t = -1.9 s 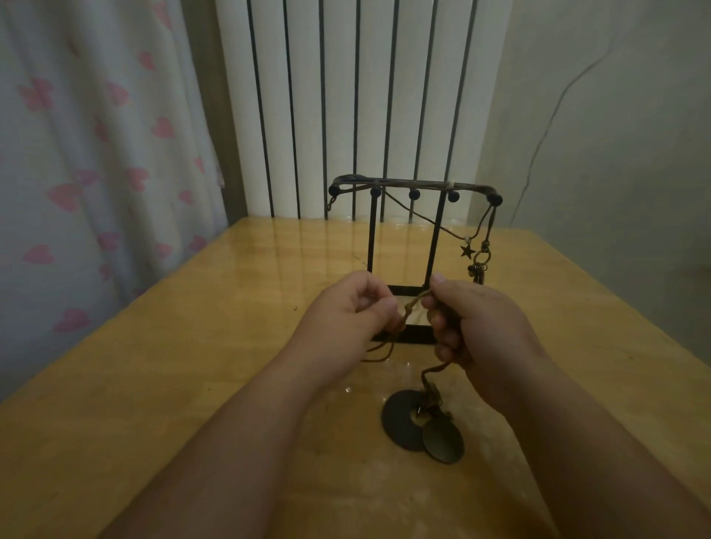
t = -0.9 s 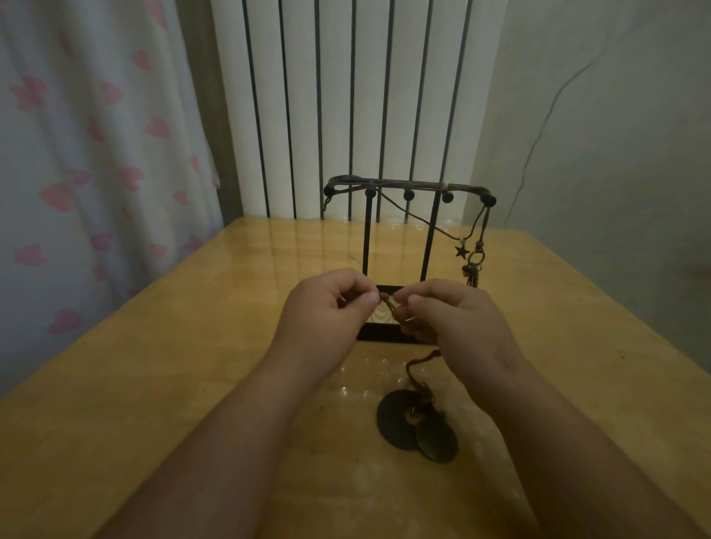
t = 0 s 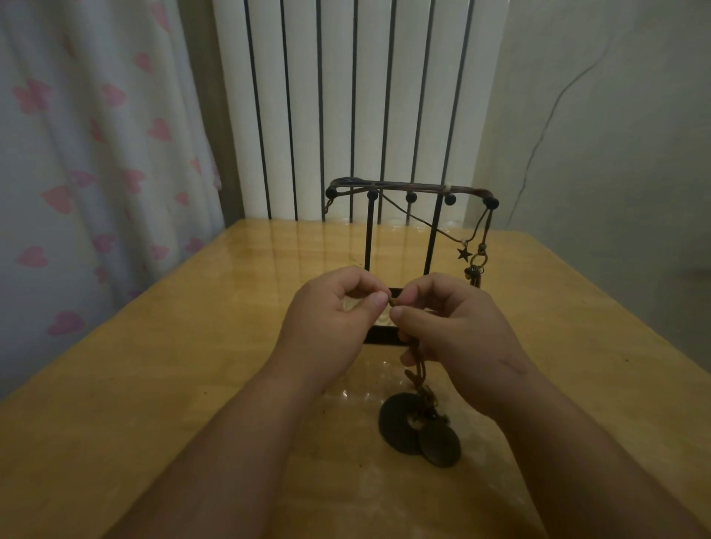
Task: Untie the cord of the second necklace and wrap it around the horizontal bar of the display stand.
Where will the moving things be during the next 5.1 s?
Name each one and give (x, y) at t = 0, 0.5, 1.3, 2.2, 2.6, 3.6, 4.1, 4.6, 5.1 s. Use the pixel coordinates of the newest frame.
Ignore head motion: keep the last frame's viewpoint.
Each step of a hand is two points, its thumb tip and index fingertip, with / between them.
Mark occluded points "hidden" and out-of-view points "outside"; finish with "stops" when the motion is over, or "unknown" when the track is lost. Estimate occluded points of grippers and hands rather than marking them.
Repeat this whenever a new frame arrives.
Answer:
brown cord necklace with disc pendants: (419, 383) (418, 385) (407, 378) (403, 377) (403, 376) (399, 379) stops
left hand: (385, 291)/(395, 293) (379, 292)/(390, 304) (380, 298)/(394, 310) (361, 284)/(373, 279) (390, 308)/(395, 315) (386, 323)/(389, 332) (388, 318)/(397, 333) (379, 319)/(388, 329) (381, 319)/(384, 333)
right hand: (391, 310)/(391, 306) (393, 303)/(385, 304) (394, 302)/(387, 301) (391, 311)/(392, 312) (388, 312)/(390, 315) (379, 328)/(383, 330) (387, 325)/(384, 327) (379, 325)/(383, 327) (377, 328)/(382, 329)

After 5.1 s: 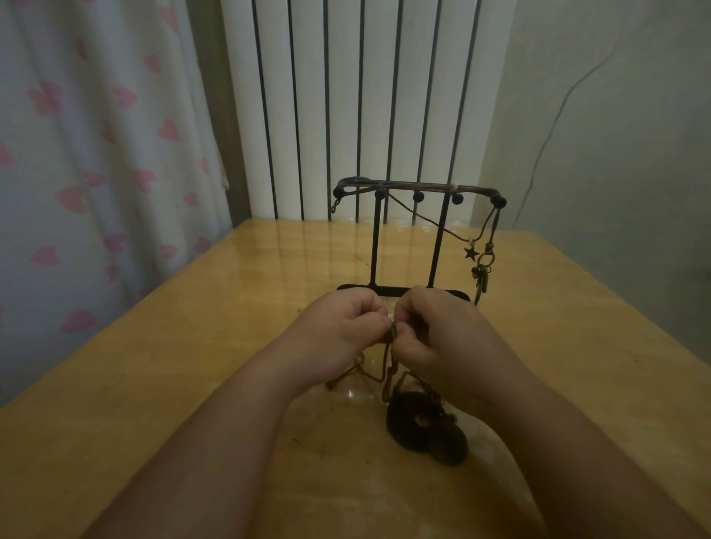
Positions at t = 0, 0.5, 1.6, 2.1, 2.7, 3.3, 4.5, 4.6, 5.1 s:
left hand: (389, 317)/(392, 330) (388, 317)/(393, 337) (382, 314)/(395, 328) (388, 317)/(392, 333) (393, 316)/(402, 333) (386, 311)/(393, 325) (377, 304)/(384, 320) stops
right hand: (385, 326)/(390, 327) (384, 327)/(389, 329) (388, 314)/(385, 318) (383, 323)/(386, 323) (383, 324)/(390, 327) (392, 315)/(392, 317) (402, 300)/(397, 303) (403, 301)/(400, 298) (405, 302)/(392, 302)

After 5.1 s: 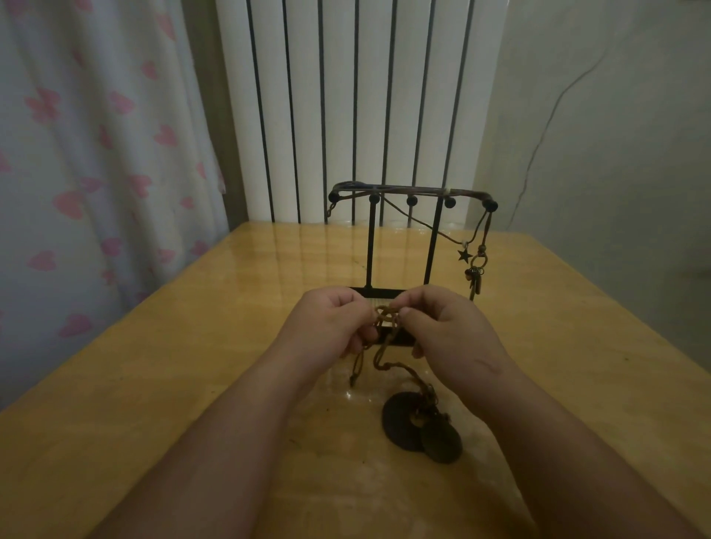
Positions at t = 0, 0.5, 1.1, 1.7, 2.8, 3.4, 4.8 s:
left hand: (372, 306)/(380, 322) (377, 312)/(389, 328) (361, 300)/(376, 304) (374, 295)/(380, 296) (408, 325)/(420, 333) (405, 321)/(396, 349) (391, 336)/(407, 341)
right hand: (399, 304)/(386, 304) (412, 310)/(405, 307) (401, 305)/(393, 299) (403, 314)/(394, 306) (417, 295)/(432, 304) (431, 286)/(450, 294) (425, 279)/(408, 289)

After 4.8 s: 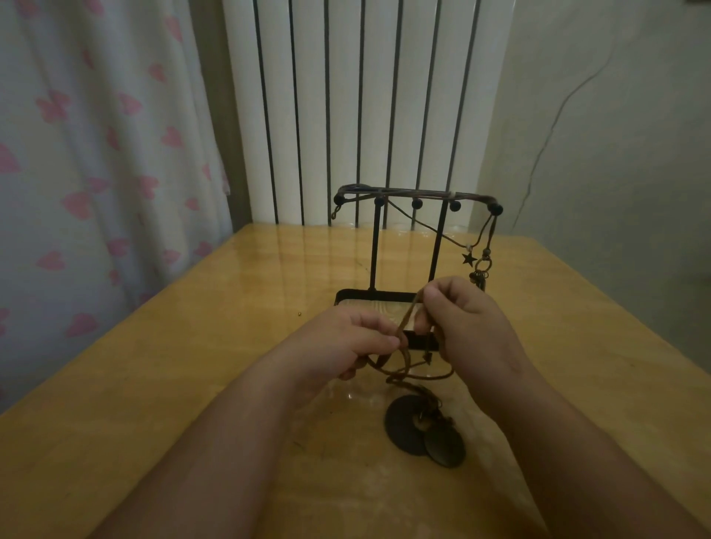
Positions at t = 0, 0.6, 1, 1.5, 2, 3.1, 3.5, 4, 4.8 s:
left hand: (395, 339)/(411, 344) (371, 315)/(384, 317) (391, 308)/(402, 320) (381, 291)/(385, 313) (374, 288)/(382, 303) (371, 294)/(373, 278) (381, 307)/(387, 305) (395, 309)/(397, 308) (392, 323)/(396, 331)
right hand: (430, 282)/(413, 292) (488, 262)/(460, 272) (441, 278)/(421, 280) (391, 316)/(385, 313) (414, 310)/(402, 303) (408, 312)/(393, 318) (411, 301)/(398, 307) (407, 304)/(393, 304) (398, 325)/(392, 325)

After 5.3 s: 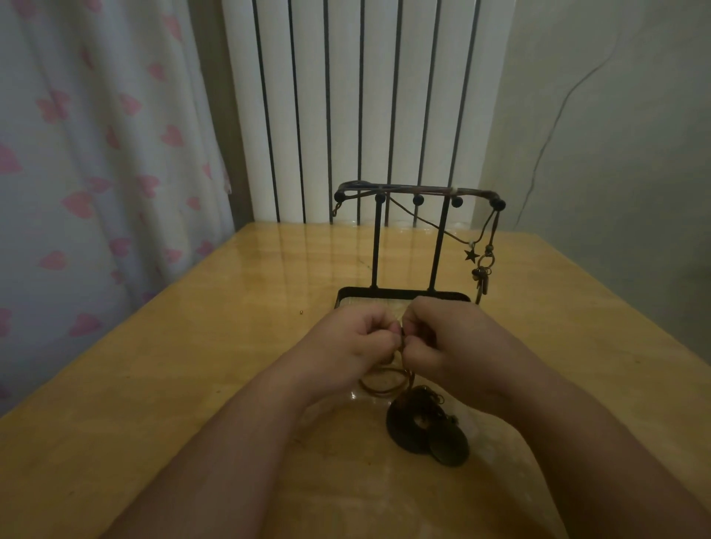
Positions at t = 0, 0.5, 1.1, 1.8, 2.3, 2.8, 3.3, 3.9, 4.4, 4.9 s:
left hand: (396, 336)/(405, 345) (392, 330)/(397, 344) (386, 325)/(393, 339) (392, 338)/(394, 346) (387, 330)/(395, 338) (388, 330)/(393, 341) (382, 321)/(391, 337) (393, 335)/(400, 347) (391, 324)/(399, 341) (386, 321)/(394, 339)
right hand: (393, 342)/(399, 341) (387, 332)/(391, 337) (391, 321)/(389, 328) (386, 344)/(391, 345) (379, 338)/(388, 337) (383, 330)/(388, 334) (385, 328)/(386, 331) (381, 340)/(389, 339) (384, 327)/(389, 330) (391, 327)/(391, 327)

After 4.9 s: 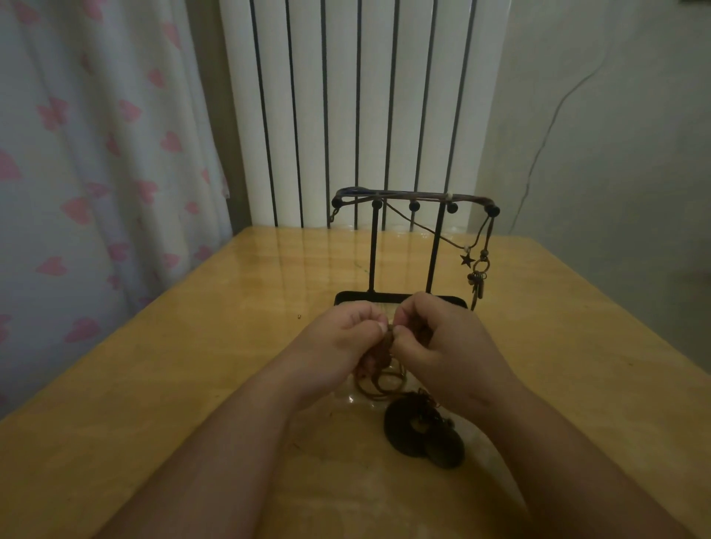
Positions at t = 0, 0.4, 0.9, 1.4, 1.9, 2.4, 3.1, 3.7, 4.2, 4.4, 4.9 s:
brown cord necklace with disc pendants: (402, 390) (402, 392) (416, 382) (399, 387) stops
left hand: (383, 326)/(391, 343) (391, 335)/(396, 348) (382, 319)/(391, 338) (394, 315)/(401, 323) (388, 321)/(399, 332) (385, 323)/(394, 337) (382, 323)/(393, 339) (385, 317)/(397, 335) (383, 322)/(391, 335) (378, 316)/(386, 332) (382, 323)/(392, 334)
right hand: (388, 331)/(387, 331) (385, 342)/(389, 340) (422, 295)/(419, 298) (398, 316)/(396, 323) (393, 318)/(392, 323) (390, 320)/(389, 323) (384, 325)/(383, 319) (390, 331)/(392, 329) (391, 324)/(389, 306) (397, 314)/(391, 312) (408, 319)/(416, 316)

